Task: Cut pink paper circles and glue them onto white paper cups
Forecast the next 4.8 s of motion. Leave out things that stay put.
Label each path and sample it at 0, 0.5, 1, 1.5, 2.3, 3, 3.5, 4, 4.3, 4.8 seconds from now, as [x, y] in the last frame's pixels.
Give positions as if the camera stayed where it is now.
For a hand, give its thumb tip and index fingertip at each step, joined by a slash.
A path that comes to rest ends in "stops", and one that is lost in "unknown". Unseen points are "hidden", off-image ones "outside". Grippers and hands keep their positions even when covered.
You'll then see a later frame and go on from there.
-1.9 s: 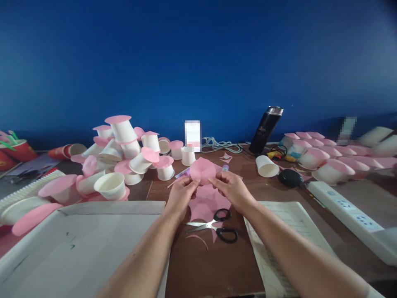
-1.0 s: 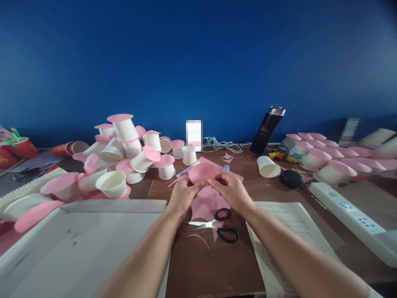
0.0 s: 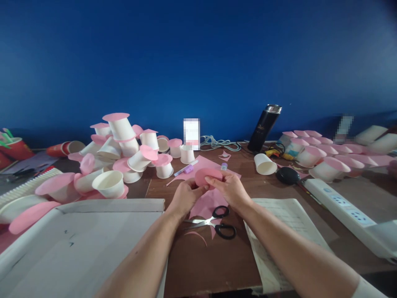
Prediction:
pink paper circle: [208, 176] [207, 176] [207, 176] [206, 188] [214, 192] stops
white paper cup: [187, 153] [187, 153] [187, 153] [187, 153] [191, 152] [197, 169] [196, 182] stops
purple glue stick: [224, 166] [224, 166] [224, 166] [224, 166] [237, 168] [258, 158] [232, 161] [217, 162] [213, 165] [207, 168]
left hand: [210, 186]/[208, 187] [209, 185]/[206, 189] [208, 184]/[206, 189] [207, 187]/[202, 190] [195, 151]/[181, 143] [198, 170]/[188, 151] [200, 189]/[192, 171] [202, 190]/[195, 177] stops
right hand: [207, 177]/[207, 180] [205, 179]/[204, 180] [206, 179]/[205, 183] [228, 158]/[227, 163] [224, 165]/[225, 167] [233, 158]/[233, 162] [218, 171]/[219, 171] [214, 173]/[216, 172] [211, 177]/[213, 175] [208, 179]/[212, 176]

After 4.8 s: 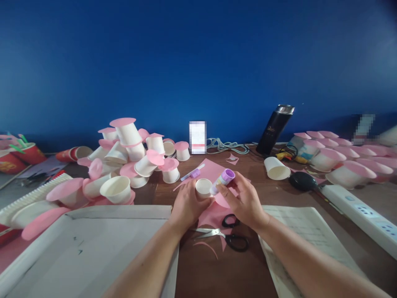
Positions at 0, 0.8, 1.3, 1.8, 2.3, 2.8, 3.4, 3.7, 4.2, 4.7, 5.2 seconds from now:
purple glue stick: [222, 181] [216, 183] [216, 187] [213, 189] [213, 187] [220, 179] [220, 179] [206, 188] [208, 187] [215, 186] [216, 182]
left hand: [209, 198]/[202, 185] [210, 198]/[200, 186] [211, 200]/[201, 185] [211, 200]/[201, 187] [211, 199]/[200, 187] [210, 199]/[205, 190] [214, 203]/[206, 192] [211, 202]/[206, 194] [211, 202]/[206, 194] [217, 203]/[205, 194] [217, 204]/[204, 194]
right hand: [218, 187]/[222, 183] [214, 189]/[217, 184] [214, 191]/[217, 185] [212, 193]/[216, 187] [213, 192]/[217, 186] [219, 181]/[223, 175] [220, 183]/[222, 176] [210, 190]/[210, 184] [210, 188]/[212, 184] [217, 190]/[221, 188] [219, 184]/[224, 181]

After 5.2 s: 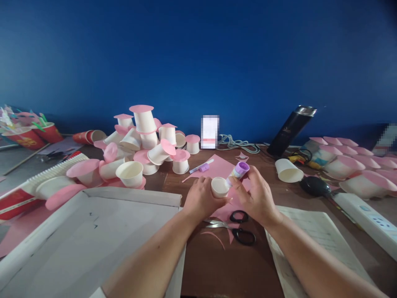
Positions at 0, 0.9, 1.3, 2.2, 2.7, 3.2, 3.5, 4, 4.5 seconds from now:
purple glue stick: [238, 173] [238, 175] [239, 174] [243, 174] [244, 174] [239, 181] [240, 178] [244, 173] [243, 174]
left hand: [226, 198]/[213, 187] [230, 199]/[211, 177] [225, 198]/[221, 176] [232, 200]/[217, 178] [231, 199]/[218, 173] [226, 195]/[217, 185] [226, 196]/[216, 183] [228, 197]/[216, 184] [222, 198]/[221, 182]
right hand: [233, 178]/[238, 176] [233, 178]/[238, 177] [235, 177]/[239, 175] [246, 162]/[243, 172] [246, 164]/[245, 173] [232, 181]/[240, 183] [233, 179]/[238, 177] [237, 175]/[244, 175] [235, 175]/[241, 174]

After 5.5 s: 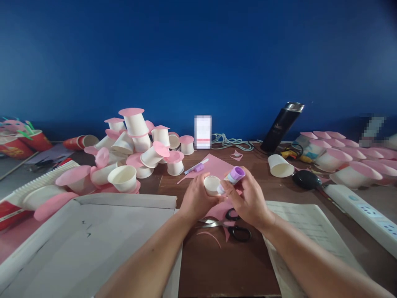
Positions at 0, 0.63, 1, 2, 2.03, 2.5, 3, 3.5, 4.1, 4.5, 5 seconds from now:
purple glue stick: [231, 179] [229, 181] [236, 178] [232, 179] [233, 179] [236, 177] [238, 179] [237, 177] stops
left hand: [220, 197]/[212, 176] [223, 197]/[212, 177] [221, 196]/[210, 176] [214, 200]/[217, 178] [215, 201]/[219, 179] [219, 202]/[218, 183] [221, 202]/[213, 185] stops
right hand: [225, 181]/[228, 180] [221, 185]/[227, 186] [226, 181]/[230, 181] [224, 183]/[230, 184] [225, 183]/[230, 184] [227, 180]/[233, 181] [226, 180]/[236, 183] [224, 179]/[234, 181] [227, 176]/[236, 178] [228, 174]/[236, 177] [226, 177]/[233, 177]

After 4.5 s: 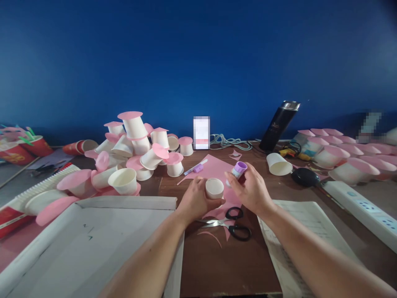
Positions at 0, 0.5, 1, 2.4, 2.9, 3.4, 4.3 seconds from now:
left hand: [222, 201]/[212, 186] [222, 201]/[212, 187] [220, 201]/[211, 188] [221, 202]/[211, 187] [221, 201]/[211, 188] [221, 198]/[210, 185] [217, 201]/[215, 176]
right hand: [227, 173]/[235, 176] [224, 177]/[232, 177] [225, 177]/[234, 180] [224, 179]/[230, 180] [225, 178]/[230, 179] [226, 178]/[231, 179] [223, 182]/[226, 182]

